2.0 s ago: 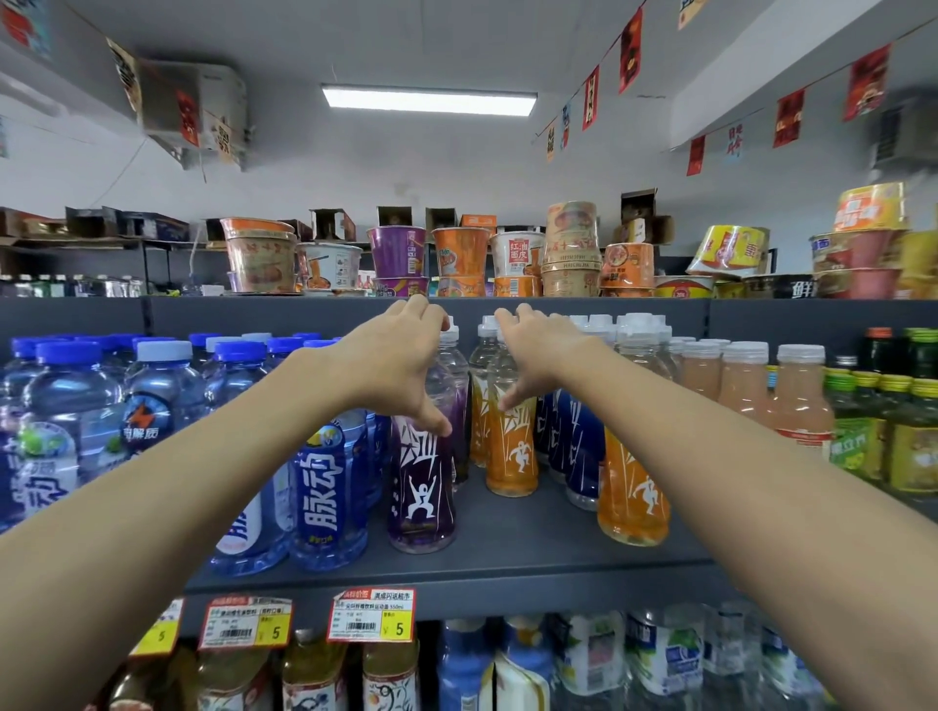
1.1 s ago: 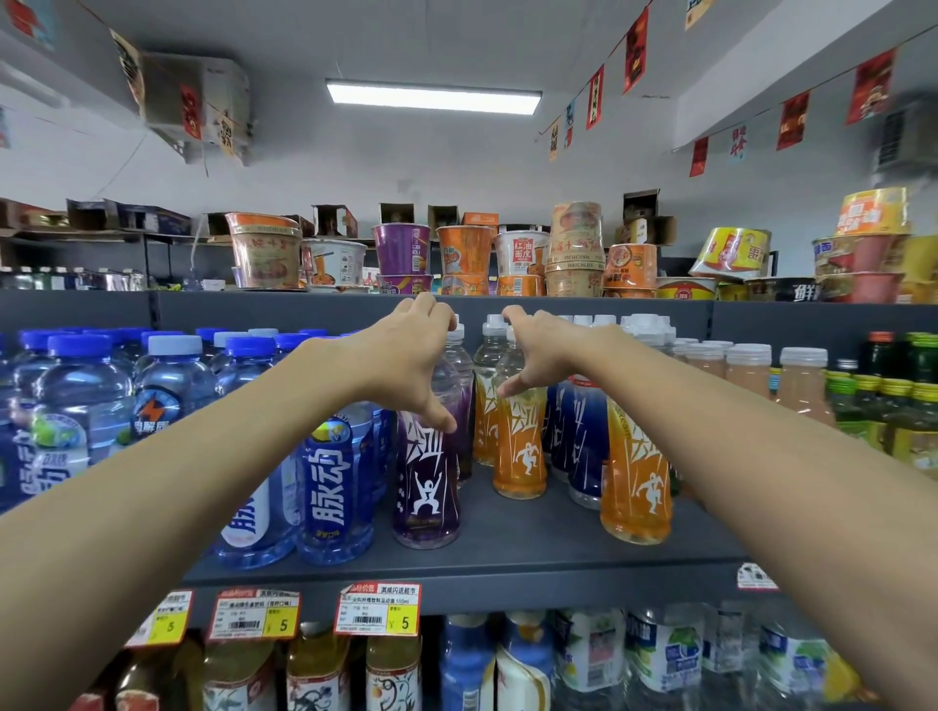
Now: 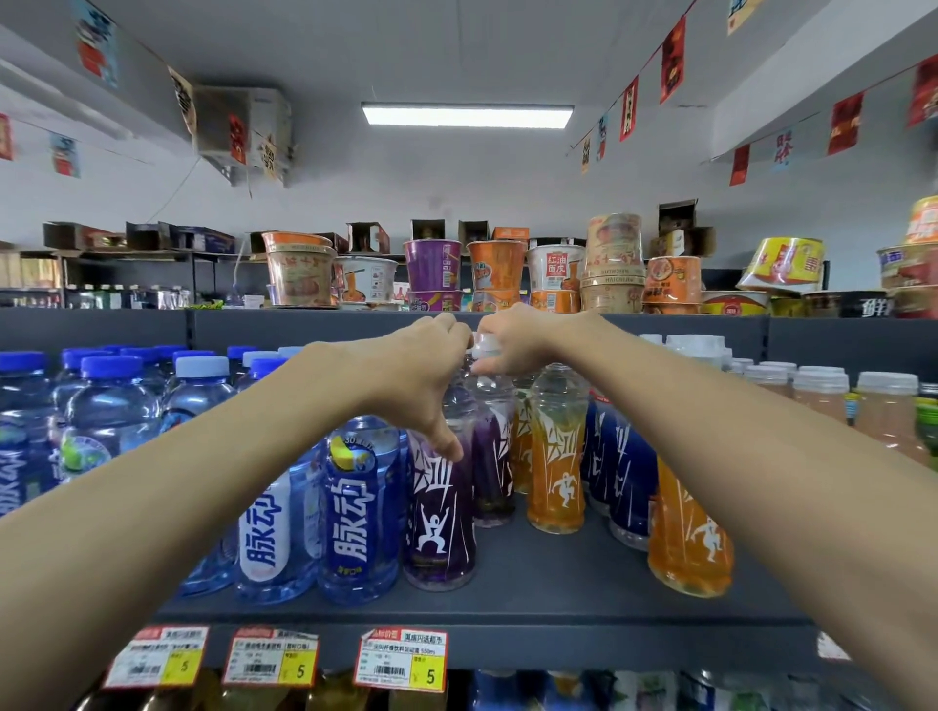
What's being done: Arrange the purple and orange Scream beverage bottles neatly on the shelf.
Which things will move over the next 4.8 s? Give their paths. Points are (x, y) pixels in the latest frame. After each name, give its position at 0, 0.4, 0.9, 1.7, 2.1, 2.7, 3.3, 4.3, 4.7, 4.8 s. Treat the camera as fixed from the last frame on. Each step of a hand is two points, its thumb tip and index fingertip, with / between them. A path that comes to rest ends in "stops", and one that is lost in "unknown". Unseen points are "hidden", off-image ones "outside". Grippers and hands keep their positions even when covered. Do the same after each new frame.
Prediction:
purple Scream bottle: (440, 481) (440, 481) (439, 482) (500, 491) (514, 485) (512, 486) (515, 482) (517, 481) (524, 487) (711, 528)
purple Scream bottle: (492, 432) (491, 436) (494, 440) (536, 449) stops
orange Scream bottle: (687, 506) (687, 506) (687, 506) (687, 506) (703, 465) (600, 467) (580, 463) stops
left hand: (468, 458)/(465, 353) (470, 458)/(468, 349) (468, 457)/(467, 357) (521, 459)/(516, 347) (528, 489)/(448, 384) (523, 517)/(466, 441) (528, 596)/(485, 484) (510, 593)/(474, 473) (545, 579)/(481, 447) (588, 566)/(531, 441)
right hand: (469, 368)/(487, 342) (460, 384)/(467, 343) (462, 366)/(477, 348) (638, 379)/(644, 318) (665, 466)/(738, 415) (562, 484)/(634, 416) (570, 598)/(584, 491) (574, 600)/(588, 501) (583, 590)/(609, 480) (607, 570)/(630, 474)

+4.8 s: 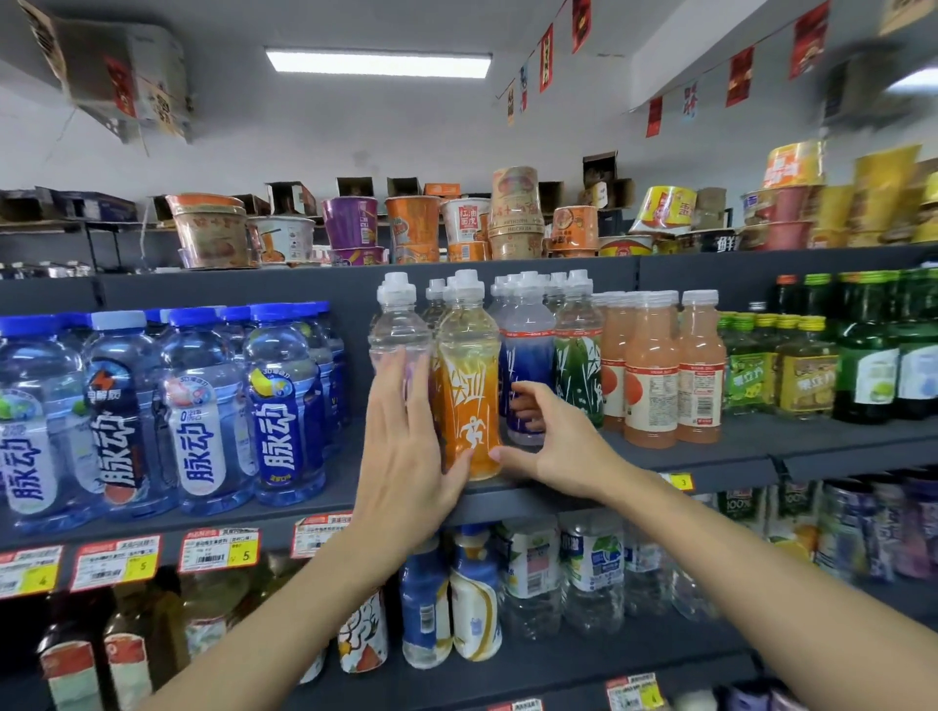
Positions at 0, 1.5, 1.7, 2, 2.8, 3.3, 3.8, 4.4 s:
blue Scream bottle: (528, 359) (536, 369) (536, 368) (534, 370) (540, 377) (535, 380) (529, 385) (529, 385)
green Scream bottle: (577, 356) (584, 365) (587, 364) (583, 365) (587, 371) (601, 372) stops
blue Scream bottle: hidden hidden hidden hidden hidden hidden (569, 323) (532, 314)
green Scream bottle: hidden hidden hidden hidden hidden (585, 350) (585, 350) (560, 347)
left hand: (469, 448)/(416, 355) (531, 349)/(539, 268) (569, 338)/(538, 271) (560, 345)/(540, 276) (566, 354)/(558, 291) (560, 355)/(557, 292) (610, 285)/(575, 291) (541, 277)/(531, 276)
right hand: (489, 453)/(511, 383) (592, 334)/(560, 271) (580, 341)/(566, 268) (580, 350)/(561, 277) (588, 349)/(562, 281) (608, 350)/(580, 278) (567, 248)/(573, 272) (551, 274)/(543, 272)

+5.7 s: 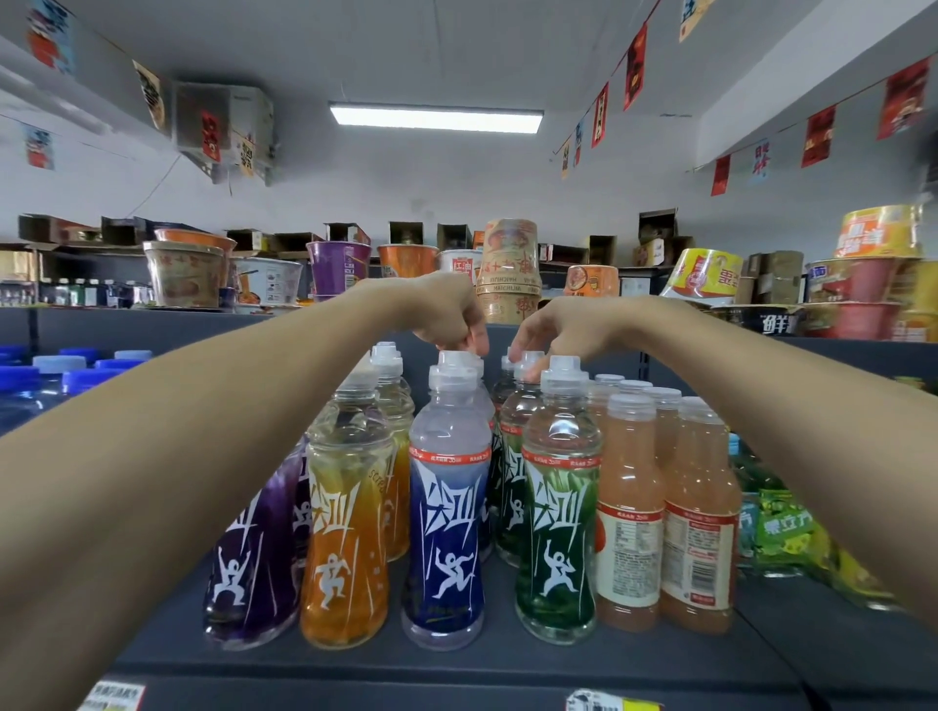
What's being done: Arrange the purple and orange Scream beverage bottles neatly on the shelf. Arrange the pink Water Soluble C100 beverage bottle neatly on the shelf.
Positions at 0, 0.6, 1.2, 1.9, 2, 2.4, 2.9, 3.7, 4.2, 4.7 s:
blue Scream bottle: (447, 503) (447, 503) (447, 503) (447, 503) (447, 503) (447, 503) (447, 503) (453, 488) (451, 490) (458, 476)
green Scream bottle: (558, 501) (558, 501) (558, 501) (558, 501) (558, 501) (537, 513) (533, 538) (535, 505) (534, 502) (548, 489)
green Scream bottle: (514, 457) (511, 459) (511, 461) (505, 490) (505, 490) hidden hidden hidden hidden hidden
left hand: (455, 342)/(482, 352) (451, 340)/(474, 352) (455, 355)/(478, 357) (521, 408)/(486, 388) (513, 423)/(482, 389) (504, 410)/(488, 372) (512, 509)/(454, 341) (473, 602)/(413, 504) (474, 601)/(412, 507) (580, 602)/(569, 513)
right hand: (521, 372)/(511, 361) (509, 368)/(508, 362) (507, 370)/(501, 359) (505, 337)/(511, 391) (508, 330)/(518, 389) (519, 313)/(511, 374) (525, 377)/(539, 343) (509, 627)/(546, 527) (506, 618)/(548, 525) (617, 570)/(623, 524)

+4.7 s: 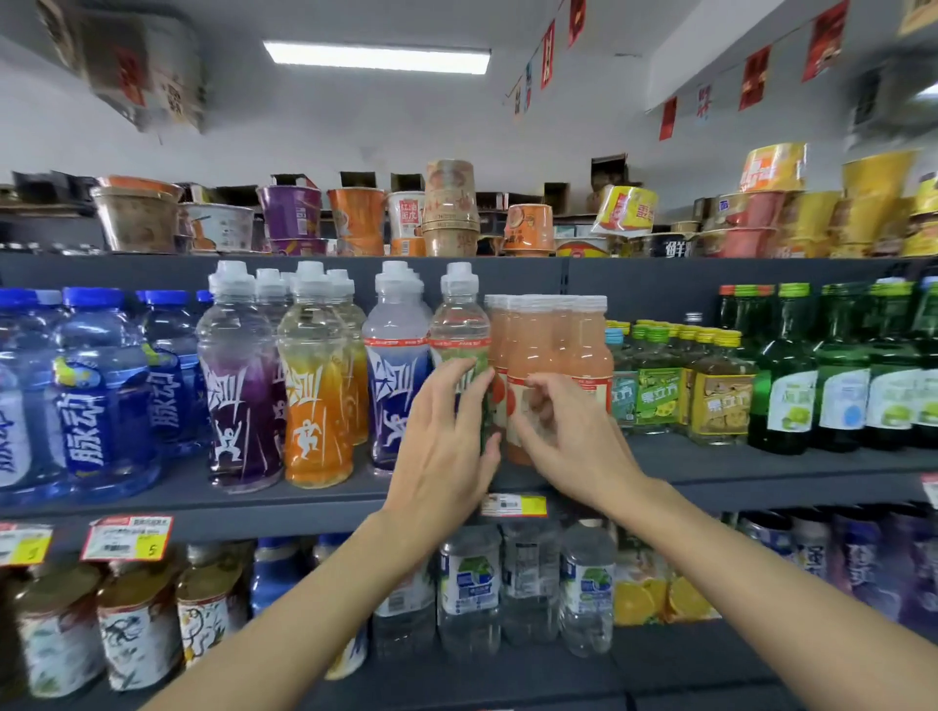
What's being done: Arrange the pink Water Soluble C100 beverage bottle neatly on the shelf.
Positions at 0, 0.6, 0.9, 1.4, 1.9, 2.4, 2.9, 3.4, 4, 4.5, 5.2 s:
pink C100 bottle: (531, 367) (562, 398) (563, 388) (654, 383) (665, 377) (648, 381) stops
pink C100 bottle: (588, 367) (623, 379) (630, 382) (706, 380) (708, 374) (701, 380) stops
pink C100 bottle: hidden hidden hidden (600, 356) (600, 356) (600, 356) (553, 365) (566, 366) (567, 383) (561, 385) (571, 389)
pink C100 bottle: hidden hidden hidden (651, 381) (651, 381) (651, 381) (599, 359) (607, 367) (632, 376) (625, 379) (641, 383)
left hand: (488, 433)/(479, 372) (567, 349)/(548, 292) (572, 360)/(551, 289) (657, 362)/(636, 289) (666, 360)/(646, 289) (559, 314)/(553, 276) (535, 315)/(519, 306) (540, 305)/(531, 304) (567, 316)/(542, 290) (559, 338)/(536, 307) (577, 333)/(563, 295)
right hand: (517, 414)/(524, 386) (573, 337)/(583, 283) (579, 346)/(588, 289) (651, 347)/(659, 290) (663, 350)/(665, 290) (620, 299)/(608, 274) (547, 302)/(567, 299) (555, 301)/(576, 305) (568, 307)/(604, 300) (578, 322)/(590, 303) (594, 318)/(587, 300)

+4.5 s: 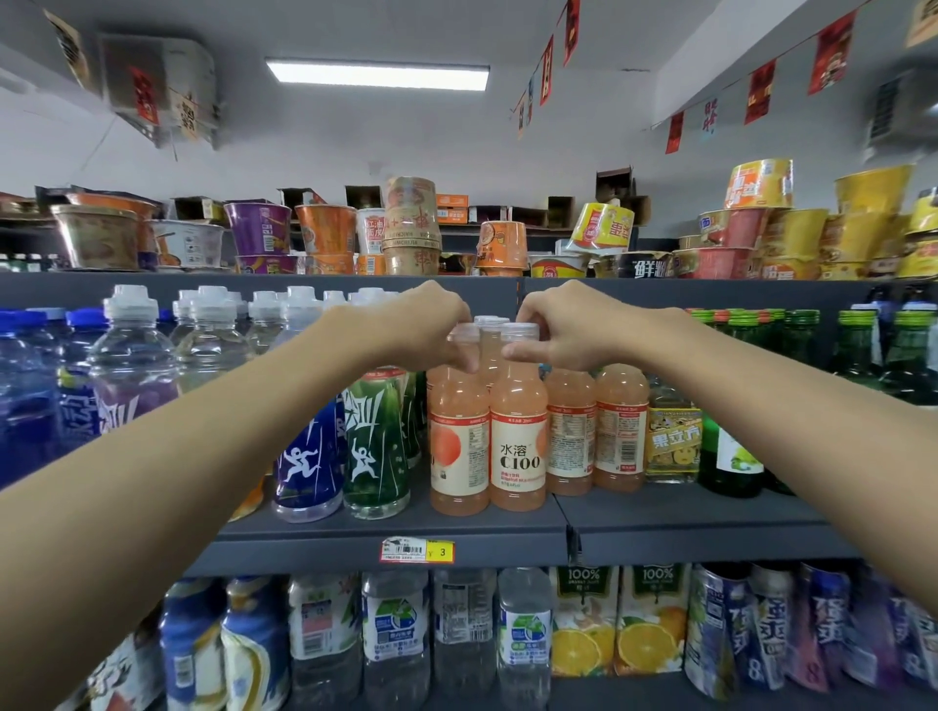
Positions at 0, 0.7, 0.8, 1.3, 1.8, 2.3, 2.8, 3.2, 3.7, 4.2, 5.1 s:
pink C100 bottle: (459, 424) (474, 428) (489, 431) (612, 437) (625, 432) (609, 438) stops
pink C100 bottle: (519, 421) (536, 425) (555, 429) (684, 435) (693, 428) (667, 447) stops
left hand: (479, 368)/(463, 334) (496, 364)/(489, 322) (514, 363)/(503, 320) (633, 365)/(608, 324) (647, 371)/(615, 325) (555, 312)/(553, 296) (473, 374)/(469, 347) (461, 348)/(455, 339) (465, 332)/(459, 317) (464, 355)/(450, 333) (464, 381)/(456, 336)
right hand: (500, 351)/(520, 330) (516, 348)/(515, 327) (531, 348)/(531, 329) (643, 351)/(638, 331) (651, 352)/(649, 329) (599, 324)/(571, 294) (525, 349)/(505, 330) (507, 348)/(503, 343) (488, 325)/(496, 319) (489, 357)/(492, 318) (492, 372)/(494, 334)

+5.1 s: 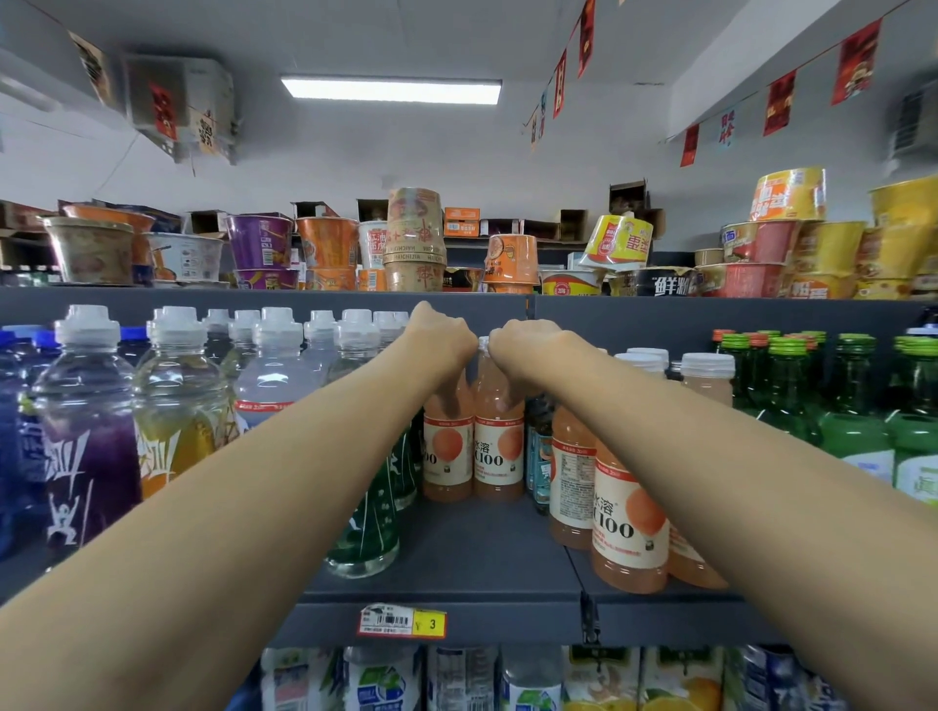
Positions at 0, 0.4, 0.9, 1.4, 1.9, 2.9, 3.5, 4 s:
pink C100 bottle: (630, 498) (630, 498) (630, 498) (630, 498) (630, 498) (643, 483) (466, 470) (459, 464)
pink C100 bottle: (693, 542) (693, 542) (693, 542) (693, 542) (693, 542) (718, 481) (542, 477) (527, 466)
left hand: (465, 412)/(458, 359) (469, 408)/(450, 358) (468, 400)/(444, 355) (470, 399)/(454, 322) (562, 370)/(555, 336) (665, 379)/(633, 362) (490, 385)/(462, 360) (466, 454)/(469, 358)
right hand: (496, 401)/(500, 357) (491, 401)/(496, 352) (493, 397)/(495, 351) (499, 389)/(507, 344) (545, 327)/(580, 350) (657, 330)/(695, 382) (508, 336)/(525, 364) (520, 457)/(514, 343)

